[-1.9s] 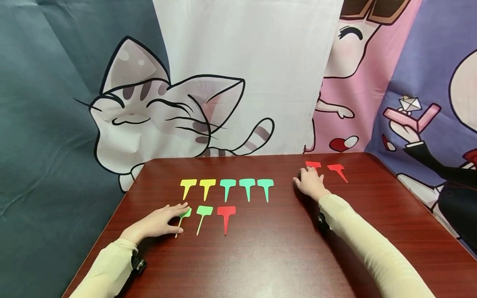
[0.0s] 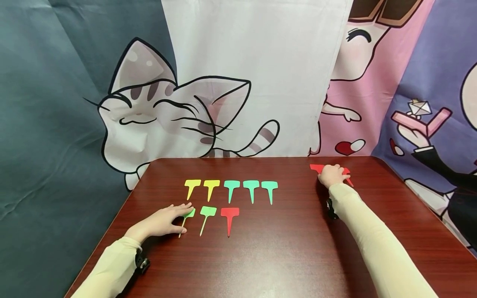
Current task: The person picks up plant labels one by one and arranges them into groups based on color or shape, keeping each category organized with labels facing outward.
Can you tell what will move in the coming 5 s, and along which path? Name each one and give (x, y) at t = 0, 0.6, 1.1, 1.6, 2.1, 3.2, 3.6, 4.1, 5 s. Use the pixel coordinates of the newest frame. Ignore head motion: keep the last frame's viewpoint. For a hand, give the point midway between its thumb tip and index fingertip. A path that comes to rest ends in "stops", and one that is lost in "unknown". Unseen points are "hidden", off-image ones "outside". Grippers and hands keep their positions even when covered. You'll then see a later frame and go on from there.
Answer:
red T-shaped plant label: (318, 168) (317, 168) (318, 168) (318, 167) (316, 168) (303, 172) (297, 174) (290, 178) (277, 192)
right hand: (325, 175) (327, 177) (327, 178) (325, 180) (320, 181) (307, 186) (303, 189) (296, 193) (286, 208)

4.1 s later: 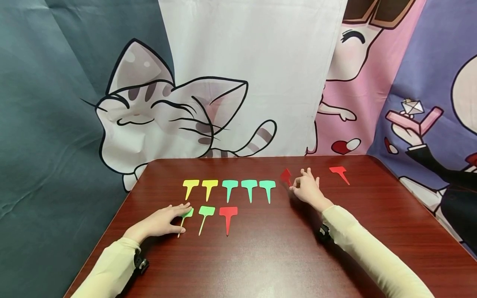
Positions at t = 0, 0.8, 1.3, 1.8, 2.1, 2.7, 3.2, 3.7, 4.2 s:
red T-shaped plant label: (287, 177) (274, 191) (267, 200) (260, 204) (259, 205) (257, 206) (256, 207) (253, 208) (250, 211)
right hand: (294, 192) (284, 206) (278, 215) (271, 219) (268, 223) (265, 224) (261, 226) (257, 227) (255, 228)

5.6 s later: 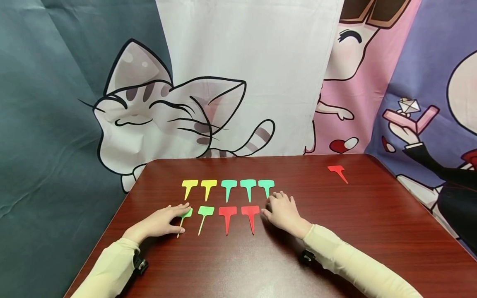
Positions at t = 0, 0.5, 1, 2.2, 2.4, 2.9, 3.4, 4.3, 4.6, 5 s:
right hand: (265, 209) (277, 197) (292, 189) (326, 181) (330, 181) (342, 180) (343, 178) (346, 181) stops

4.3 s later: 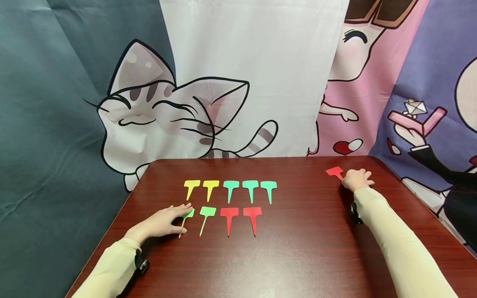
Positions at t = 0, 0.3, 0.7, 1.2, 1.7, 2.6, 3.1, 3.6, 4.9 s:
red T-shaped plant label: (336, 172) (337, 173) (337, 172) (336, 172) (335, 173) (327, 175) (320, 176) (309, 179) (287, 201)
right hand: (350, 183) (349, 184) (348, 185) (346, 187) (342, 187) (334, 189) (327, 189) (316, 193) (297, 215)

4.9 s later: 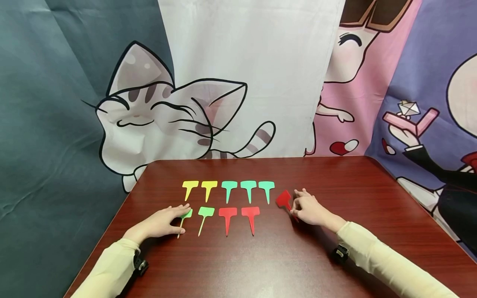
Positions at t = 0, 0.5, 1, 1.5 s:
red T-shaped plant label: (285, 200) (277, 205) (274, 207) hidden
right hand: (295, 214) (289, 220) (284, 223) unknown

